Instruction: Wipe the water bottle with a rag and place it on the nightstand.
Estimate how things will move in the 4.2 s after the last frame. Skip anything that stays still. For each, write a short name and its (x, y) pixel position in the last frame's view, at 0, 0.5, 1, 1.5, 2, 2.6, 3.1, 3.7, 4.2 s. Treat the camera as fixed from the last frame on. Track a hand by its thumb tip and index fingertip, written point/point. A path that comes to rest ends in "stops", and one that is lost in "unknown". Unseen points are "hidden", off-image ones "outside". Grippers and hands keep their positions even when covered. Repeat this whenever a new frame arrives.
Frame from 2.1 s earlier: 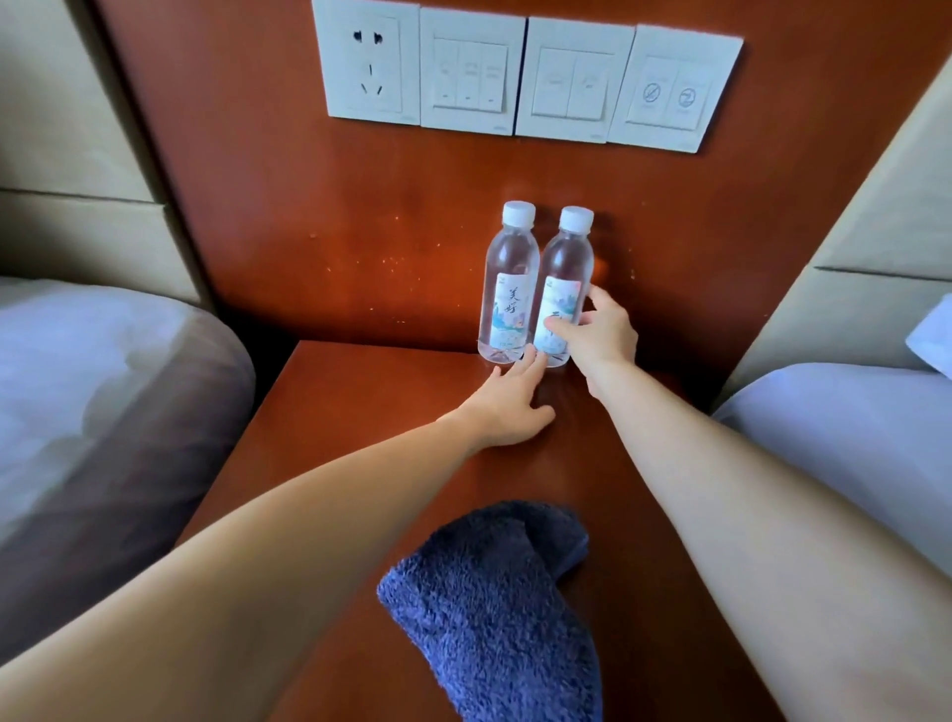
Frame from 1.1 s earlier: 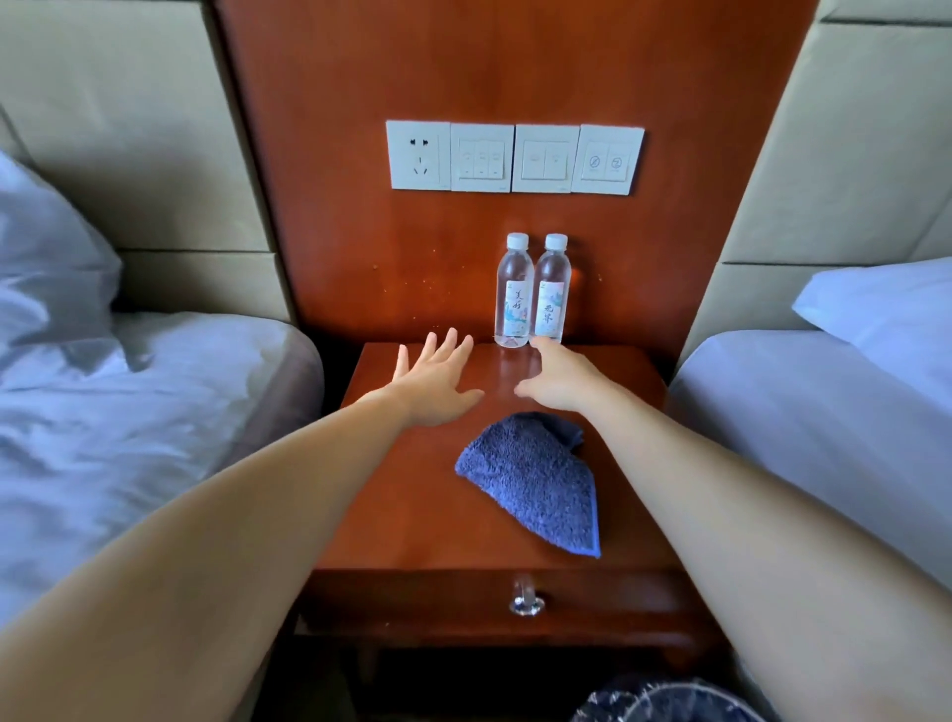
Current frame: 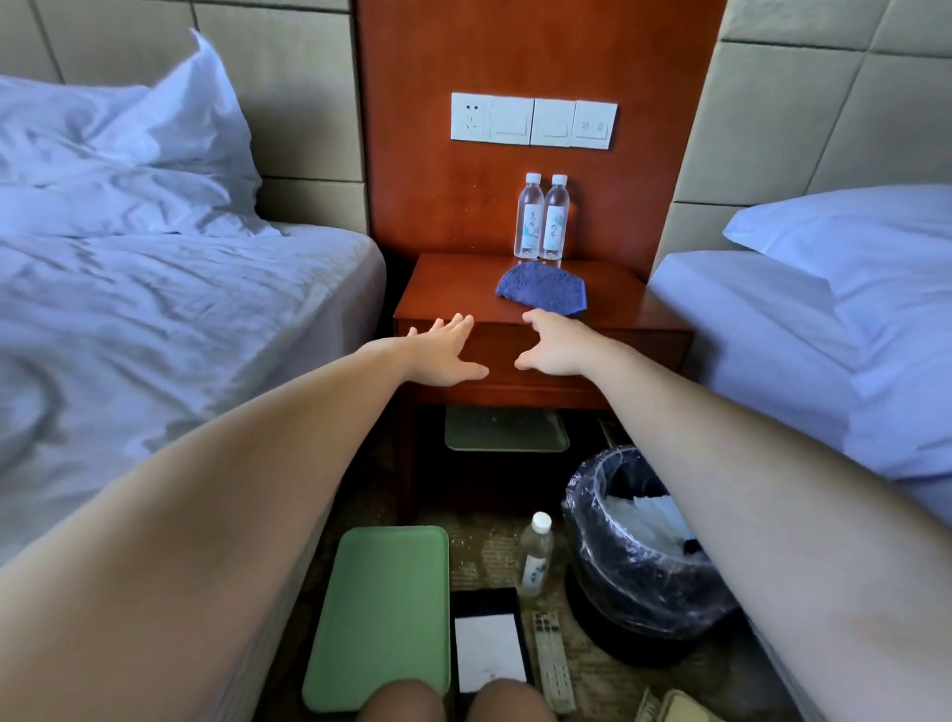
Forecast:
clear water bottle with white cap: (535, 555) (535, 555) (534, 556) (529, 555) (513, 506) (503, 431) (500, 354) (501, 236) (483, 229)
left hand: (486, 367)/(468, 313) (517, 511)/(503, 458) (527, 565)/(519, 537) (531, 575)/(520, 550) (524, 524)/(501, 492) (517, 455)/(500, 429) (509, 368)/(497, 355) (509, 222)/(507, 231) (494, 209)/(490, 224)
right hand: (514, 363)/(524, 312) (542, 493)/(543, 458) (545, 524)/(538, 514) (542, 516)/(528, 510) (517, 471)/(515, 454) (499, 359)/(503, 343) (509, 268)/(502, 270) (508, 149)/(507, 154) (524, 227)/(536, 239)

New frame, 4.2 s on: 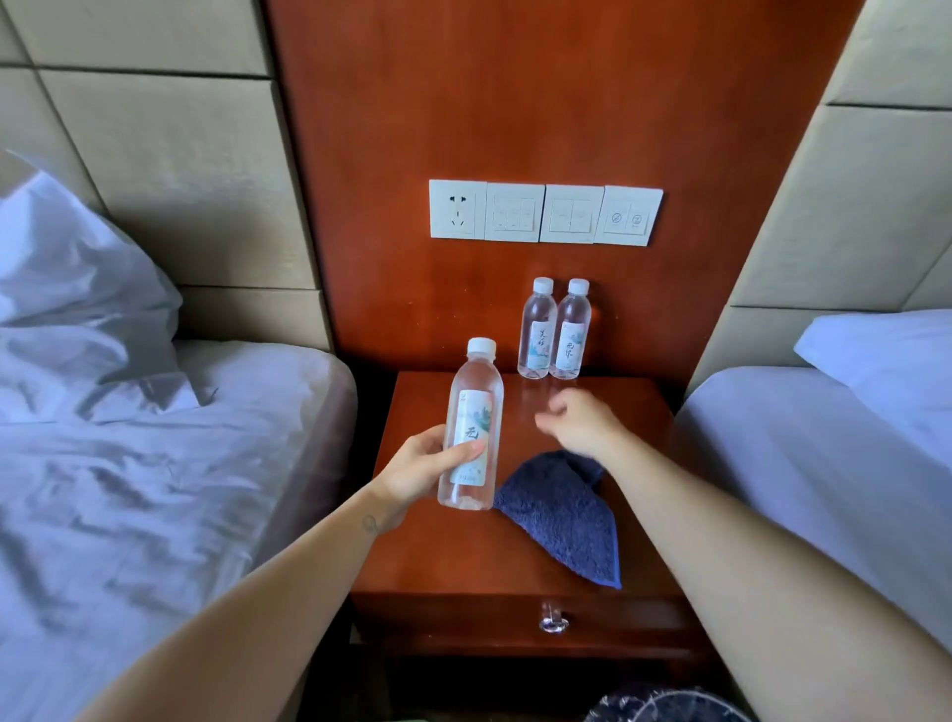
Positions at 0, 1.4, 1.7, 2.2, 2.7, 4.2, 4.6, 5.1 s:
clear water bottle with white cap: (473, 426) (479, 405) (479, 430) (490, 446) (481, 432) (553, 442) (572, 437) (571, 422)
blue rag: (562, 509) (569, 450) (591, 504) (587, 505) (595, 481) (572, 389) (582, 394) (579, 386)
left hand: (486, 443)/(482, 433) (488, 428)/(481, 415) (488, 452)/(477, 440) (502, 469)/(487, 458) (496, 454)/(481, 445) (561, 461)/(568, 461) (579, 482)/(540, 446) (576, 475)/(536, 446)
right hand: (532, 415)/(548, 415) (560, 397)/(554, 394) (555, 477)/(568, 421) (618, 498)/(637, 518) (635, 445)/(641, 453) (566, 345)/(567, 347) (591, 345)/(595, 343) (574, 338)/(613, 351)

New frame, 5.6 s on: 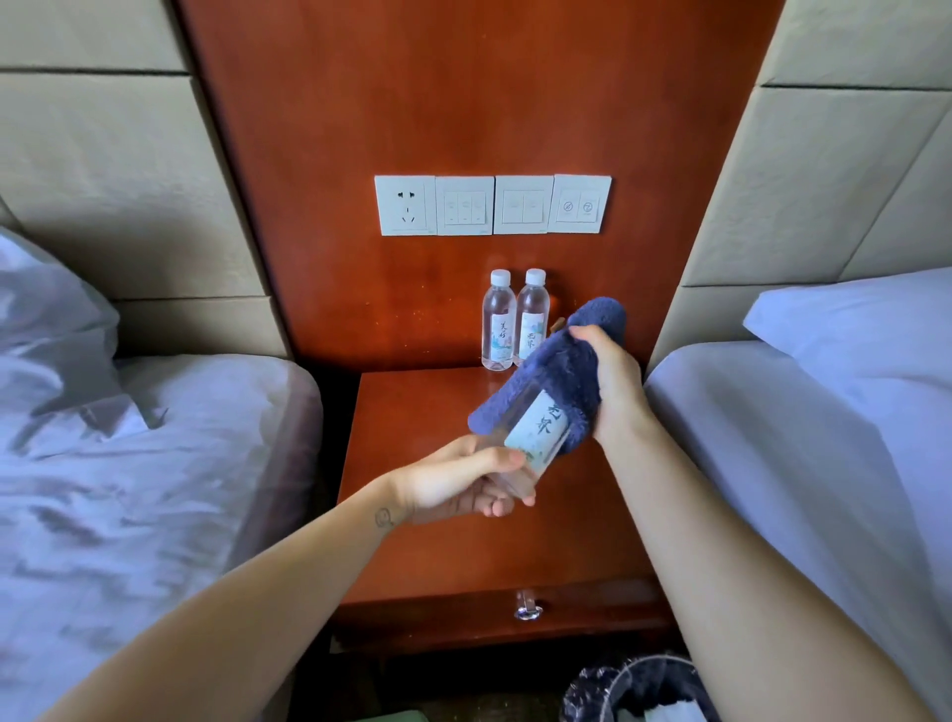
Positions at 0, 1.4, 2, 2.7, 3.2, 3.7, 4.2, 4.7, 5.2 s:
clear water bottle with white cap: (541, 417) (512, 426) (465, 385) (433, 408) (418, 455) (455, 436) (454, 458) (427, 471) (464, 505)
blue rag: (558, 372) (501, 460) (514, 462) (463, 502) (451, 532) (482, 539) (471, 562) (501, 616) (486, 645)
left hand: (534, 466)/(530, 494) (499, 332)/(511, 348) (429, 318)/(442, 337) (450, 390)/(436, 411) (420, 424)/(461, 452) (437, 412)/(461, 426) (445, 419)/(471, 456) (397, 403)/(429, 426) (437, 424)/(485, 437)
right hand: (557, 327)/(551, 341) (476, 412)/(477, 395) (480, 456)/(500, 417) (430, 509)/(471, 462) (459, 536)/(413, 486) (462, 492)/(458, 476) (436, 587)/(465, 505) (516, 547)/(497, 529) (533, 505)/(461, 517)

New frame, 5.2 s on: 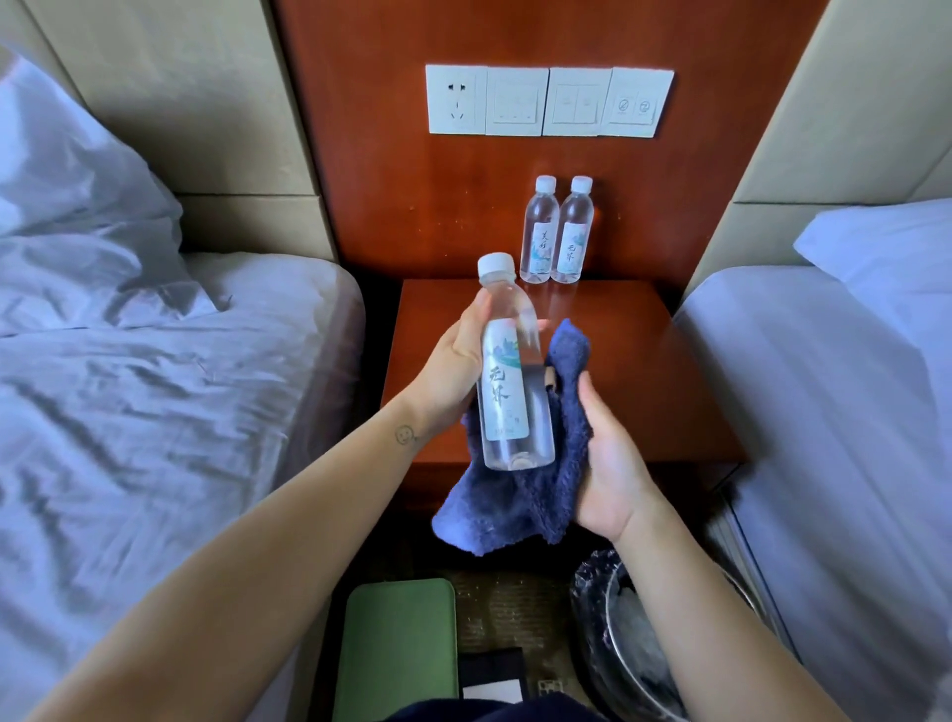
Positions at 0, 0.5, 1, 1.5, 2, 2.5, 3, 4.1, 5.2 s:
clear water bottle with white cap: (510, 368) (507, 362) (525, 338) (522, 348) (523, 337) (519, 336) (504, 325) (618, 247) (607, 232)
blue rag: (524, 479) (522, 471) (516, 445) (503, 476) (530, 458) (541, 453) (555, 440) (554, 411) (554, 411)
left hand: (491, 288)/(531, 312) (514, 286)/(523, 314) (523, 294)/(520, 311) (551, 314)/(546, 305) (547, 303)/(541, 295) (512, 275)/(507, 281) (511, 280)/(508, 284) (601, 322)/(596, 282) (605, 315)/(593, 287)
right hand: (574, 368)/(506, 380) (522, 387)/(500, 394) (478, 412)/(507, 384) (495, 432)/(498, 403) (514, 430)/(532, 392) (534, 412)/(529, 397) (534, 383)/(546, 353) (597, 275)/(628, 263) (607, 284)/(625, 268)

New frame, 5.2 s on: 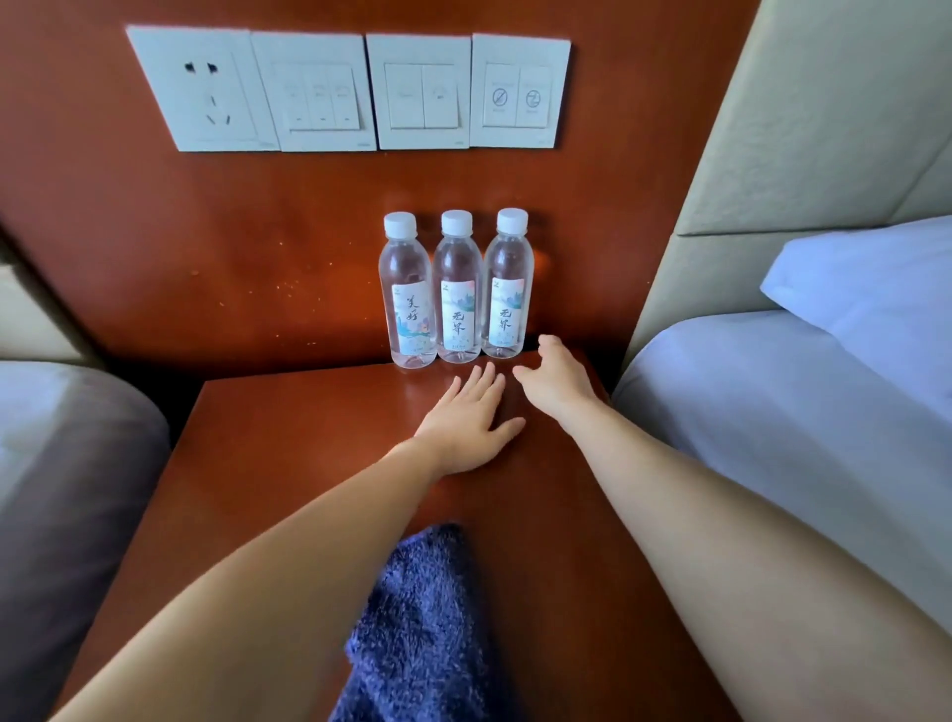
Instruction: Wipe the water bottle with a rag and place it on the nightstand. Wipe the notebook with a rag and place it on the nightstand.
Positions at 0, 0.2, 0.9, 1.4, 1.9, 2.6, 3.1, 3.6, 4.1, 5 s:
left hand: (519, 415)/(500, 367) (494, 430)/(478, 373) (391, 622)/(375, 501) outside outside outside outside outside outside outside
right hand: (517, 364)/(542, 334) (534, 408)/(545, 366) (468, 579)/(486, 486) outside/(454, 704) outside outside outside outside outside outside

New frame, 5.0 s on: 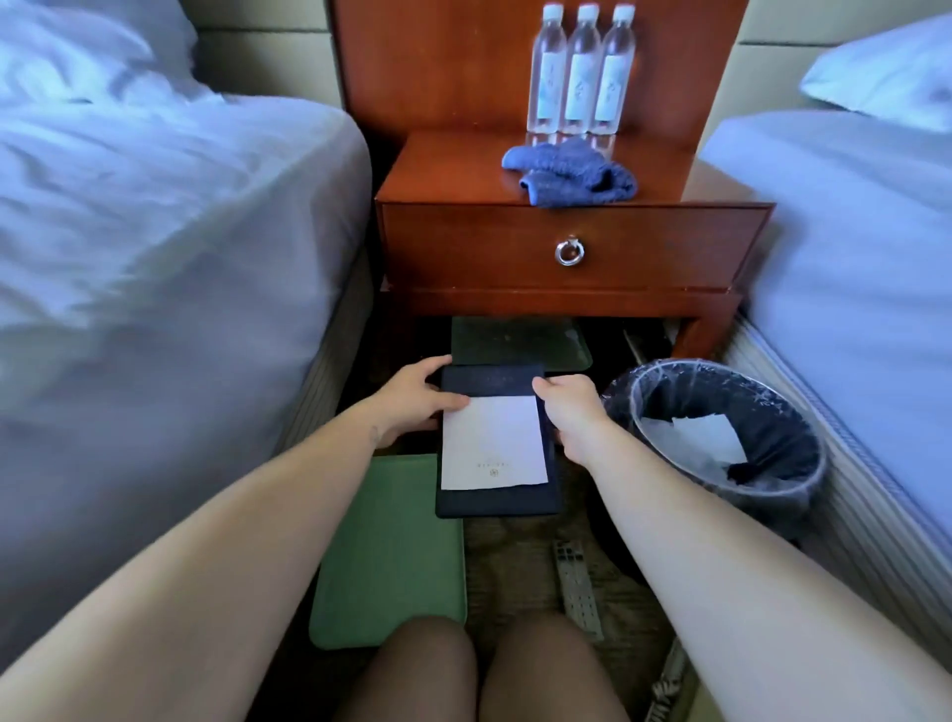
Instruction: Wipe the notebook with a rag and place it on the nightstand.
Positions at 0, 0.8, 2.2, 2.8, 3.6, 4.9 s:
blue rag: (570, 173) (570, 173) (570, 173) (570, 173) (570, 173) (614, 128)
dark notebook holder: (495, 441) (454, 232) (530, 207) (528, 203) (533, 193) (558, 171)
white note paper: (492, 442) (454, 246) (525, 245) (526, 218) (404, 202) (404, 202)
left hand: (468, 401)/(456, 358) (425, 175)/(405, 145) (506, 155)/(489, 147) (521, 165)/(534, 144) (536, 171)/(525, 122) (551, 172)/(536, 128)
right hand: (533, 382)/(535, 408) (494, 169)/(506, 159) (551, 153)/(546, 142) (557, 130)/(547, 148) (562, 120)/(557, 136) (575, 144)/(567, 149)

